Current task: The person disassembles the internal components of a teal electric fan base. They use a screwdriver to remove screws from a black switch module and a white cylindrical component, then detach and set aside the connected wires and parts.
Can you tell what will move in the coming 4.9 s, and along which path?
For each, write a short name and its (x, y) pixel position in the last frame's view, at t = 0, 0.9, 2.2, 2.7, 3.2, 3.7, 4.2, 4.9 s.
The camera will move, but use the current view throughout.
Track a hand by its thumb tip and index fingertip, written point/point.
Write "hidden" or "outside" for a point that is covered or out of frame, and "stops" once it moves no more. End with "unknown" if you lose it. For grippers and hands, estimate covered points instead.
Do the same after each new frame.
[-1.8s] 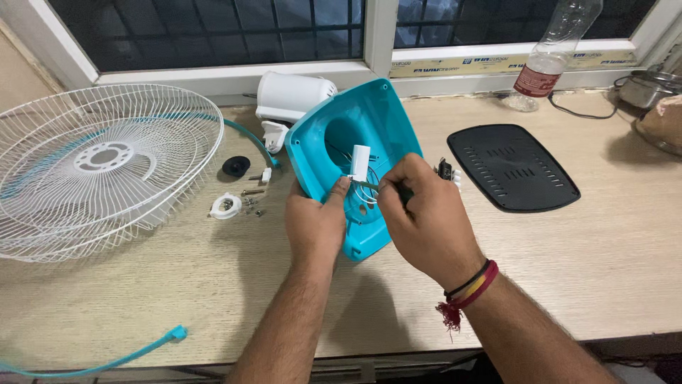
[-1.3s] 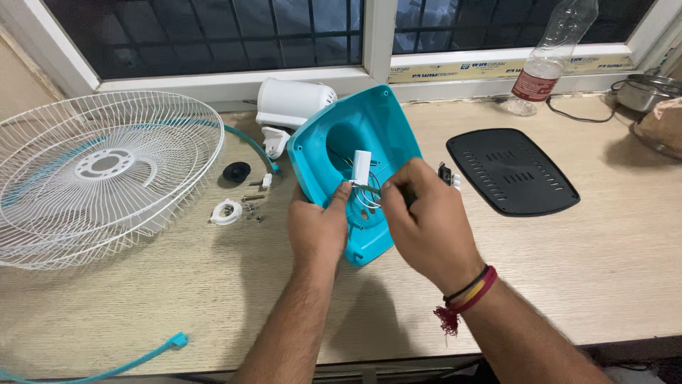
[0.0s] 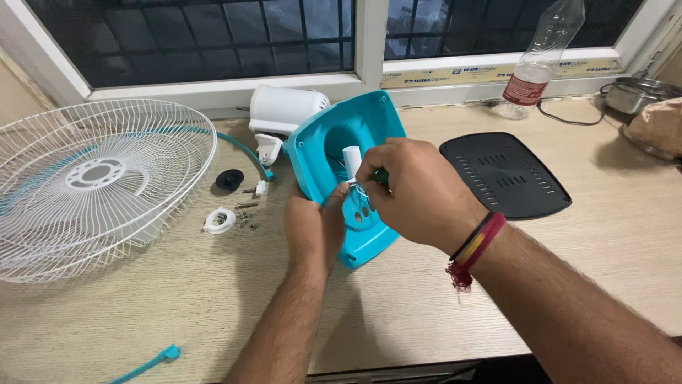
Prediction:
green-handled screwdriver: (379, 177) (381, 174) (471, 219) stops
white cylindrical capacitor: (353, 161) (353, 161) (353, 161) (350, 162) (337, 159) (332, 164) (332, 167) (331, 170)
right hand: (371, 185)/(367, 183) (371, 171)/(372, 167) (347, 192)/(346, 181) (347, 183)/(351, 182) (346, 185)/(348, 181) stops

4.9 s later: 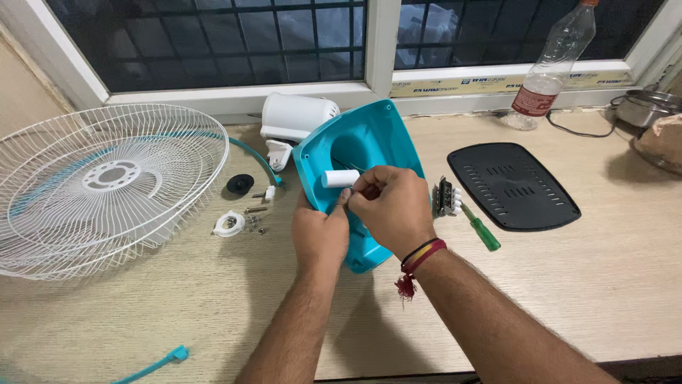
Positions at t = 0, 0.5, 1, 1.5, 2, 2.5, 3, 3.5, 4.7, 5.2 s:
teal fan base: (358, 176) (359, 175) (359, 177) (369, 174) (378, 169) stops
white cylindrical capacitor: (341, 178) (341, 179) (345, 180) (377, 185) (404, 199) (404, 199) (404, 199) (404, 199) (402, 198) (420, 196)
small metal screw: hidden hidden hidden (382, 206) (402, 223) (374, 245) (378, 250) hidden hidden hidden
left hand: (347, 190)/(332, 180) (349, 187)/(333, 178) (351, 190)/(334, 180) (357, 190)/(339, 175) (369, 220)/(344, 200) (374, 252)/(377, 240) (374, 250)/(373, 247) (223, 232)/(224, 232) (251, 237)/(235, 221) (342, 226)/(334, 226)
right hand: (353, 195)/(359, 191) (356, 195)/(359, 190) (362, 196)/(367, 196) (385, 207)/(386, 204) (407, 230)/(404, 226) (386, 252)/(381, 245) (382, 255)/(385, 241) (428, 215)/(433, 203) (404, 224)/(408, 183) (408, 214)/(421, 179)

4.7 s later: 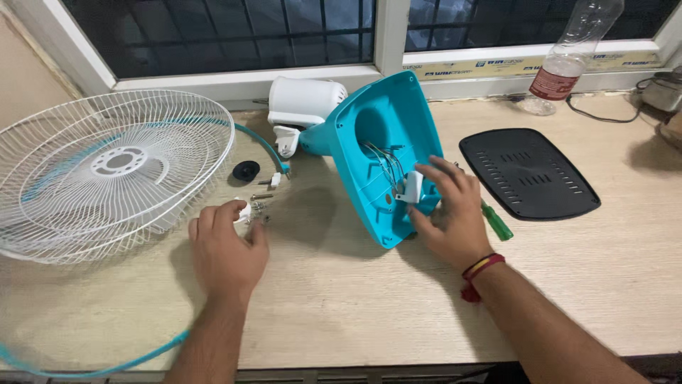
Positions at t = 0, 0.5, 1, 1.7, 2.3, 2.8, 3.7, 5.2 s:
teal fan base: (386, 157) (386, 157) (386, 157) (386, 157) (386, 157) (386, 157) (367, 170) (369, 171)
white cylindrical capacitor: (412, 187) (431, 185) (401, 218) (387, 238) (394, 236) (398, 239) (346, 244) hidden
left hand: (258, 225)/(242, 208) (350, 214)/(341, 215) (378, 244)/(365, 249) (334, 228)/(338, 227) (346, 236)/(347, 231) (338, 229)/(346, 249) (305, 213)/(314, 223) (339, 206)/(327, 180)
right hand: (414, 214)/(418, 171) (418, 204)/(432, 168) (399, 225)/(406, 208) (374, 248)/(382, 232) (380, 239)/(387, 232) (380, 241)/(389, 233) (379, 241)/(386, 246) (409, 201)/(424, 181)

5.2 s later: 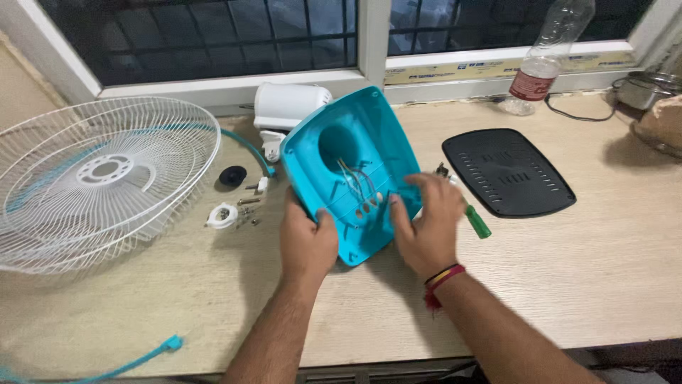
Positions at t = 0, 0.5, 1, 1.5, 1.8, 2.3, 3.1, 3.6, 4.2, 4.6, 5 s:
bundle of thin coloured wires: (358, 183) (330, 162) (332, 156) (333, 150) (334, 159) (354, 187) (351, 192) (348, 189) (362, 196) (360, 187) (363, 183)
left hand: (323, 209)/(311, 183) (319, 211)/(310, 187) (318, 200)/(312, 183) (325, 197)/(311, 186) (320, 197)/(304, 181) (319, 198)/(293, 178) (331, 213)/(319, 170) (326, 219)/(325, 193) (335, 211)/(349, 179) (341, 222)/(342, 183) (344, 232)/(314, 191)
right hand: (391, 202)/(405, 182) (341, 164)/(368, 149) (339, 154)/(342, 153) (355, 155)/(351, 154) (346, 168)/(347, 165) (382, 220)/(383, 217) (417, 224)/(415, 218) (359, 213)/(361, 210) (416, 232)/(413, 233) (430, 225)/(431, 227) (365, 208)/(378, 197)

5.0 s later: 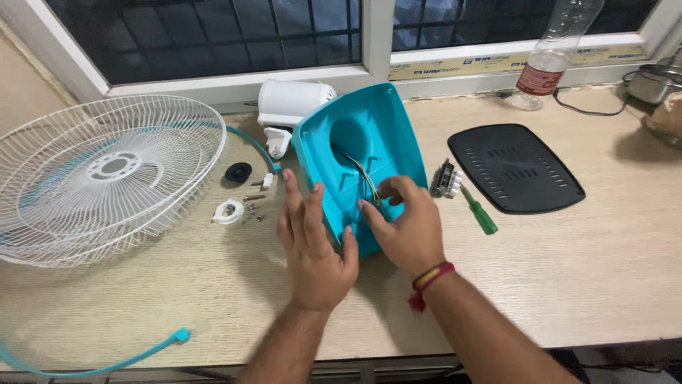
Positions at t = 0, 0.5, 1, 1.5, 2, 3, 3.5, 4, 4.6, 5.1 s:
teal fan base: (359, 167) (350, 170) (351, 170) (356, 169) (355, 171) (334, 181) (328, 187) stops
black switch module with white buttons: (447, 179) (447, 179) (441, 182) (466, 178) (429, 221) (442, 196) stops
bundle of thin coloured wires: (365, 179) (351, 167) (357, 179) (357, 179) (357, 179) (336, 182) (342, 164) (347, 154) (349, 175) (329, 161)
left hand: (347, 228)/(316, 187) (345, 232)/(337, 188) (338, 233)/(329, 186) (349, 230)/(329, 184) (336, 229)/(284, 189) (296, 223)/(285, 195) (293, 226)/(285, 206) stops
right hand: (368, 204)/(380, 193) (363, 182)/(373, 162) (441, 211)/(429, 175) (452, 191)/(464, 163) (409, 226)/(431, 208) (337, 205)/(359, 196) (348, 158)/(341, 148) (365, 144)/(366, 153) (374, 204)/(369, 160) (342, 171)/(338, 166)

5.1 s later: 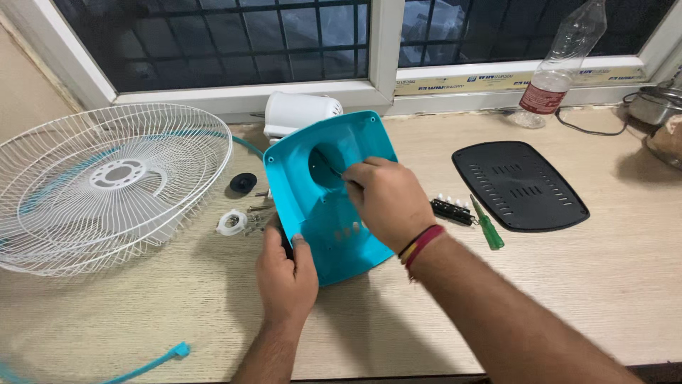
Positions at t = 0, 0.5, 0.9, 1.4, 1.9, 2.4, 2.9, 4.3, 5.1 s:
teal fan base: (334, 197) (338, 194) (338, 195) (340, 195) (346, 193) (347, 194) (349, 188) (350, 188) (340, 192)
black switch module with white buttons: (452, 210) (452, 210) (452, 210) (452, 210) (453, 203) (457, 207) (398, 233) (364, 246) (352, 244)
bundle of thin coloured wires: (337, 173) (351, 177) (345, 177) (356, 184) (364, 186) stops
left hand: (299, 236)/(293, 215) (300, 235)/(293, 209) (303, 235)/(294, 208) (305, 235)/(298, 210) (315, 234)/(300, 218) (315, 238)/(272, 208) (357, 256)/(345, 225) (315, 244)/(293, 206) (318, 257)/(332, 228)
right hand: (350, 182)/(346, 177) (356, 205)/(358, 203) (347, 186)/(345, 203) (345, 209)/(351, 207) (446, 211)/(447, 187) (451, 211)/(454, 201) (415, 227)/(401, 216) (371, 247)/(364, 223) (375, 247)/(358, 235)

